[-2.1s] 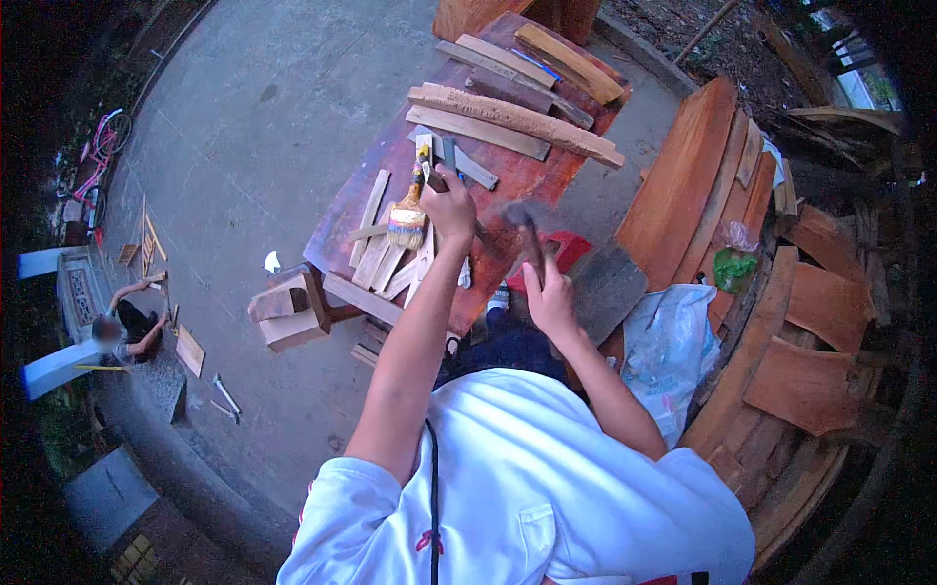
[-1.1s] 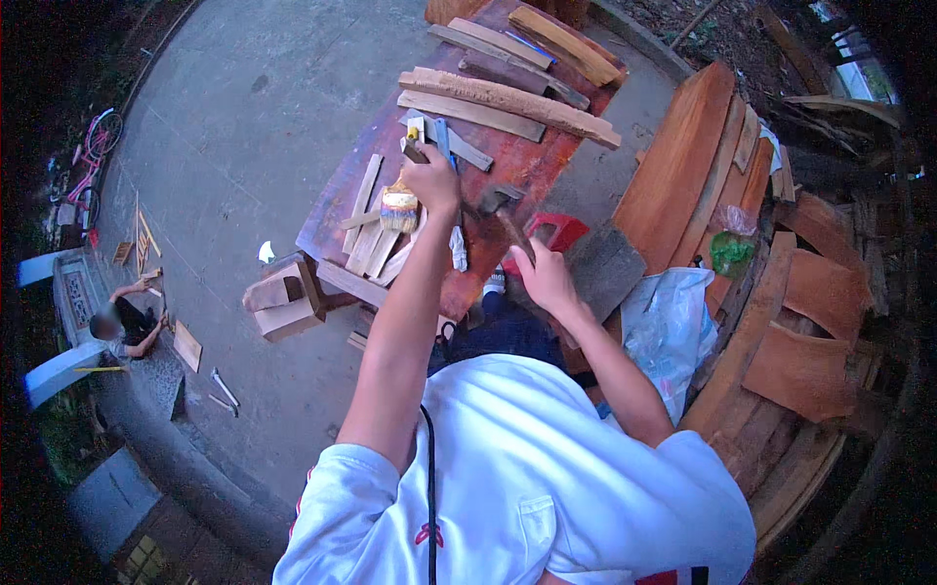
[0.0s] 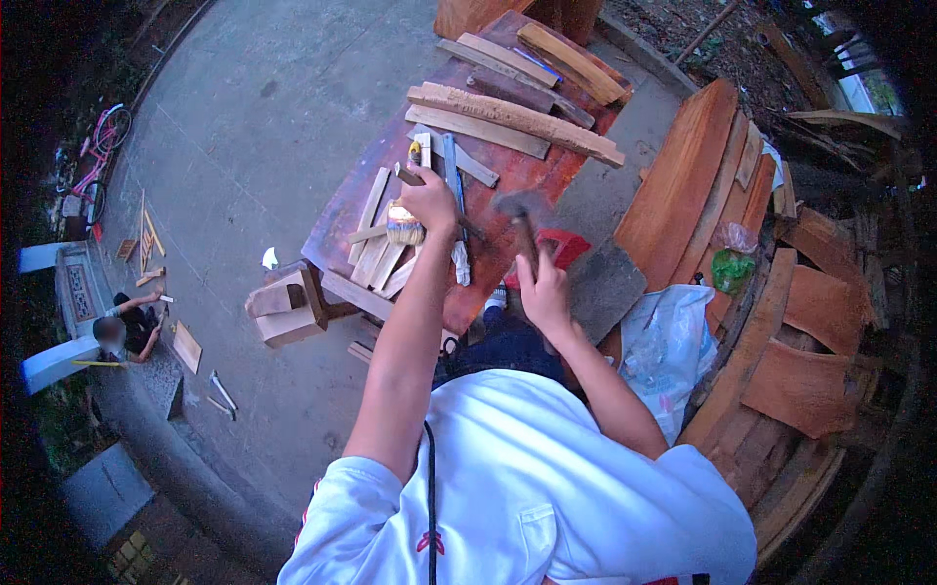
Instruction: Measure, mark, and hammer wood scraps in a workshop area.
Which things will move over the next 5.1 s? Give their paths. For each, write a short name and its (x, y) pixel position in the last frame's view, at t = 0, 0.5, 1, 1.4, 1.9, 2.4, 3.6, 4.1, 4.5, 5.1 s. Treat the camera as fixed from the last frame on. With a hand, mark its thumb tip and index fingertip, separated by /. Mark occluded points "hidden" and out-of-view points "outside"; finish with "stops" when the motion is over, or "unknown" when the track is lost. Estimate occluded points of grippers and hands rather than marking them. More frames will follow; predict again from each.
claw hammer with wooden handle: (529, 244) (528, 243) (539, 252) (556, 265) (557, 268) (543, 265) (535, 256) (534, 237) stops
short dark wooden strip: (433, 202) (432, 199) (443, 206) (462, 227) (474, 239) (469, 227) (456, 214) (446, 231) stops
left hand: (415, 162)/(421, 179) (413, 165)/(421, 176) (449, 178)/(438, 182) (447, 198)/(445, 191) (471, 204)/(473, 201) (458, 207)/(462, 198) (466, 174)/(470, 156) (483, 187)/(458, 186) (494, 192)/(459, 199) (484, 196)/(448, 190)
right hand: (523, 255)/(531, 254) (518, 259)/(528, 257) (534, 262)/(538, 268) (549, 272)/(548, 284) (552, 275)/(553, 279) (539, 275)/(542, 281) (530, 269)/(534, 267) (527, 251)/(534, 248) stops

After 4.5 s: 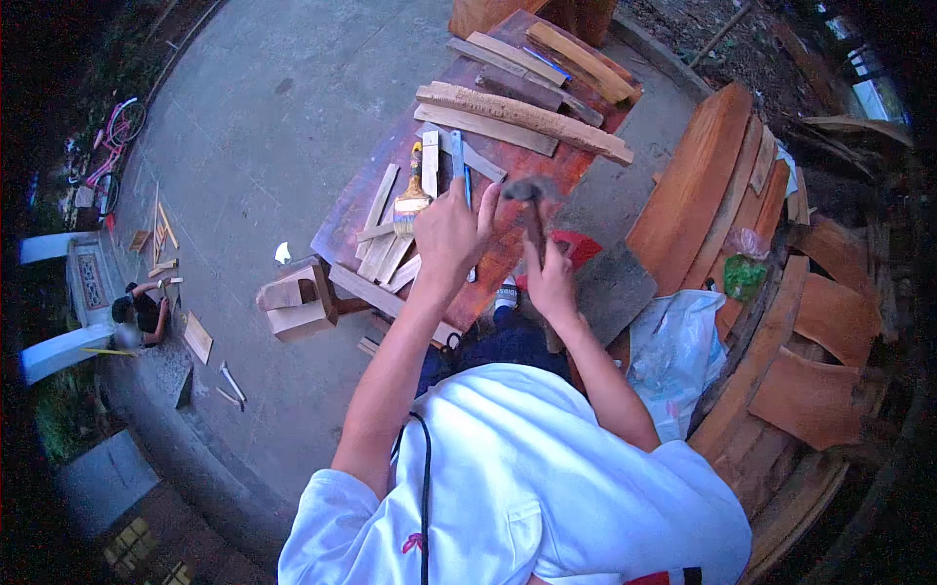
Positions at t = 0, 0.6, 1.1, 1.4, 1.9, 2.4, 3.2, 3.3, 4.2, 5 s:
claw hammer with wooden handle: (536, 233) (538, 236) (525, 239) (522, 240) (540, 235) (541, 248) (550, 234) (566, 231) (557, 234) (565, 230)
short dark wooden strip: (447, 228) (449, 229) (451, 234) (453, 238) (466, 251) (472, 248) (465, 242) stops
left hand: (496, 189)/(462, 196) (486, 192)/(451, 187) (464, 202)/(433, 191) (453, 212)/(423, 202) (463, 275)/(440, 263) (458, 263)/(450, 263) (455, 247)/(452, 252) stops
right hand: (525, 246)/(532, 245) (526, 247)/(534, 247) (517, 256)/(527, 258) (513, 256)/(525, 260) (532, 247)/(543, 248) (534, 261)/(545, 262) (545, 247)/(554, 251) (555, 238)/(562, 239) (544, 244)/(551, 246) (546, 246)/(554, 249)

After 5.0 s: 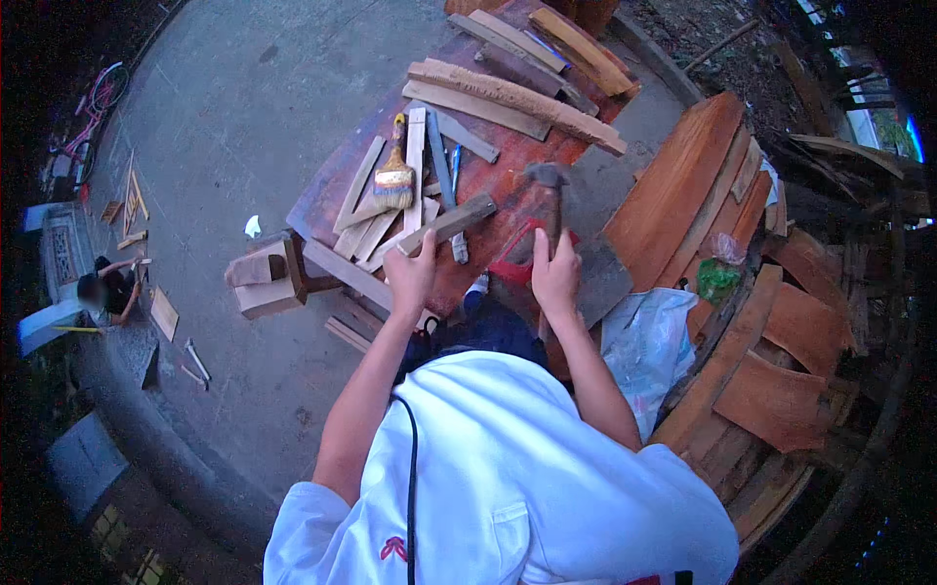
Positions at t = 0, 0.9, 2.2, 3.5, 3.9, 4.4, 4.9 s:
claw hammer with wooden handle: (553, 221) (548, 215) (536, 208) (523, 221) (540, 211) (536, 204) (563, 221)
left hand: (433, 233)/(429, 236) (433, 233)/(426, 235) (431, 230)/(425, 235) (427, 233)/(420, 235) (428, 233)/(420, 237) (424, 233)/(418, 240) (427, 241)/(432, 258)
right hand: (532, 235)/(540, 238) (535, 223)/(543, 228) (521, 227)/(533, 233) (519, 233)/(531, 236) (526, 219)/(534, 225) (517, 223)/(528, 229) (548, 225)/(546, 248)

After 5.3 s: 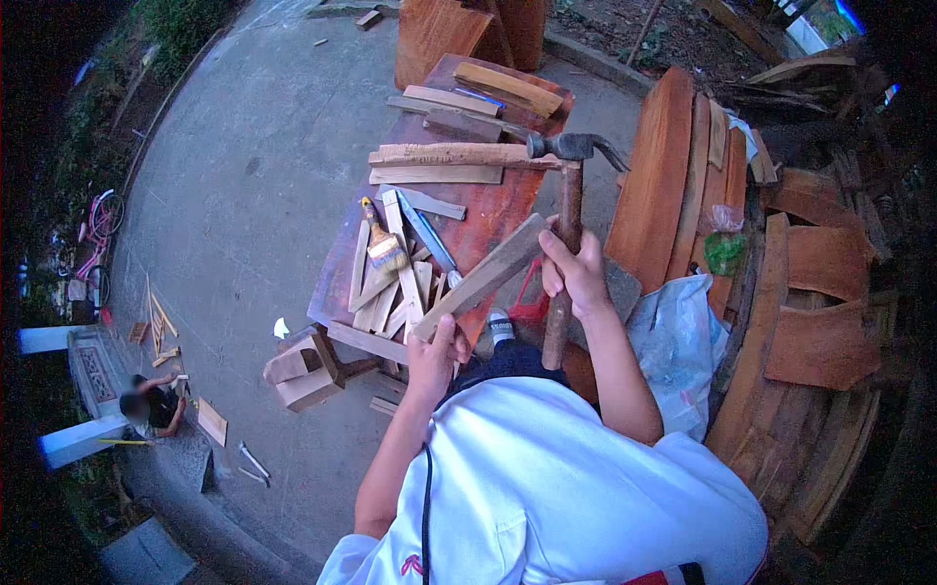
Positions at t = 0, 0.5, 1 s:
claw hammer with wooden handle: (571, 219) (541, 199) (457, 251)
short dark wooden strip: (482, 278) (518, 284) (458, 310)
left hand: (447, 313)/(460, 321) (437, 340)/(413, 293) (435, 302)/(426, 279)
right hand: (543, 234)/(548, 229) (511, 228)/(524, 215) (447, 287)/(455, 265)

